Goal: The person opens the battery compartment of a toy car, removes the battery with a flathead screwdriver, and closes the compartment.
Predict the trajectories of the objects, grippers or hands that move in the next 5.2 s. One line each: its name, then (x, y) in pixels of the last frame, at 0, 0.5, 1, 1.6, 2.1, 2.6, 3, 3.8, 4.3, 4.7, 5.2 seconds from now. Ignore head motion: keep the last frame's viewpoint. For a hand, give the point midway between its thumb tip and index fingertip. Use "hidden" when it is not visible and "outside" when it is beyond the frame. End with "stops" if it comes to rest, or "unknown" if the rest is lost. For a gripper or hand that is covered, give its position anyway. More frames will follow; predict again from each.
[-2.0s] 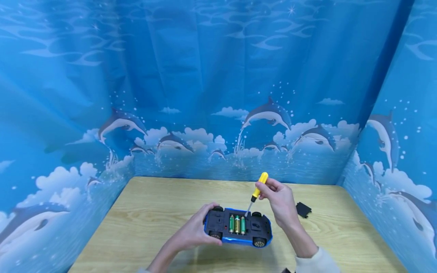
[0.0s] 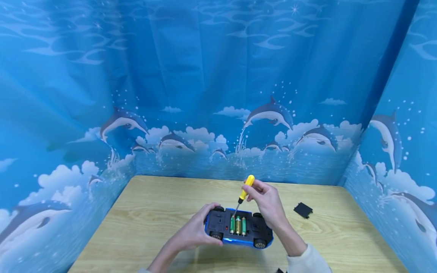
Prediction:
yellow-handled screwdriver: (244, 193) (244, 194) (244, 194) (244, 194) (248, 193) (245, 195) (246, 193) (246, 192) (244, 197) (250, 193) (255, 202)
right hand: (242, 185) (241, 186) (241, 187) (241, 186) (246, 184) (242, 187) (242, 185) (242, 183) (241, 188) (250, 181) (253, 194)

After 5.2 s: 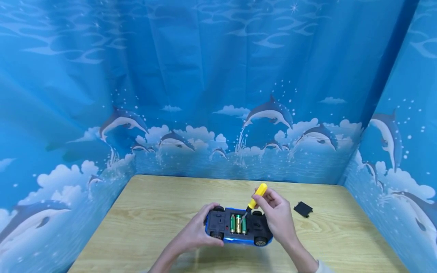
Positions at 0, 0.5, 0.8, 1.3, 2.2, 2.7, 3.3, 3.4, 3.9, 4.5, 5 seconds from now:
blue toy car: (238, 226) (238, 226) (237, 226) (234, 224) (230, 218) stops
yellow-handled screwdriver: (254, 201) (250, 208) (247, 210) (247, 215) (249, 228) (256, 221) (257, 218) (255, 219) (252, 229) (251, 238) (261, 222)
green AA battery: (233, 223) (232, 223) (232, 223) (229, 221) (225, 216) stops
gold and green AA battery: (238, 224) (238, 224) (237, 224) (235, 222) (230, 216) stops
left hand: (221, 224) (222, 224) (221, 223) (219, 221) (213, 218) stops
right hand: (253, 193) (247, 203) (244, 205) (246, 211) (249, 229) (256, 219) (258, 216) (256, 217) (251, 231) (250, 241) (264, 222)

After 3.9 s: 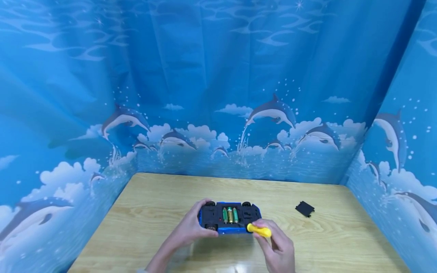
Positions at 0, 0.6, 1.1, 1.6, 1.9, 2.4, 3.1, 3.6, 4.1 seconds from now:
yellow-handled screwdriver: (254, 229) (254, 237) (263, 222) (285, 204) (300, 200) (315, 202) (322, 204) (318, 207) (301, 211)
right hand: (253, 231) (252, 241) (267, 221) (290, 201) (306, 196) (321, 194) (328, 194) (321, 196) (303, 201)

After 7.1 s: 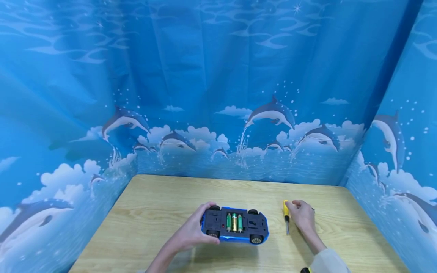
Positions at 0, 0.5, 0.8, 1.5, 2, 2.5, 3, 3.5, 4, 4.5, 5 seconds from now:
green AA battery: (229, 221) (229, 222) (230, 222) (231, 223) (232, 223) (234, 224) (232, 223) (233, 221) (233, 221) (241, 212) (272, 199)
right hand: (289, 203) (284, 197) (271, 199) (242, 214) (233, 224) (231, 227) (230, 225) (228, 232) (229, 231) (240, 209) (274, 190)

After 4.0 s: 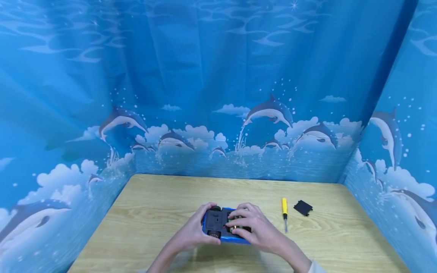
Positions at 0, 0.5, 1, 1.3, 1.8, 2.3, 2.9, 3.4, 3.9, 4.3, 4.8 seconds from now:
green AA battery: (231, 220) (240, 211) (270, 197) (278, 194) (291, 199) (301, 204) (302, 222) (300, 228) (300, 232) stops
right hand: (227, 230) (238, 208) (272, 189) (279, 190) (291, 195) (302, 201) (302, 218) (299, 224) (298, 227) stops

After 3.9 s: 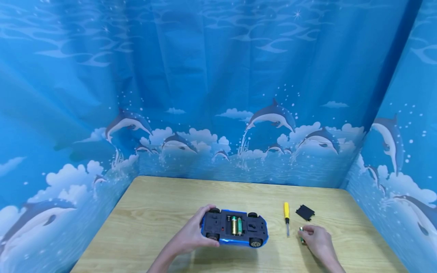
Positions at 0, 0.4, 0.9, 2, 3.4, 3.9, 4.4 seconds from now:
right hand: (300, 231) (299, 232) (298, 232) (277, 210) (238, 221) stops

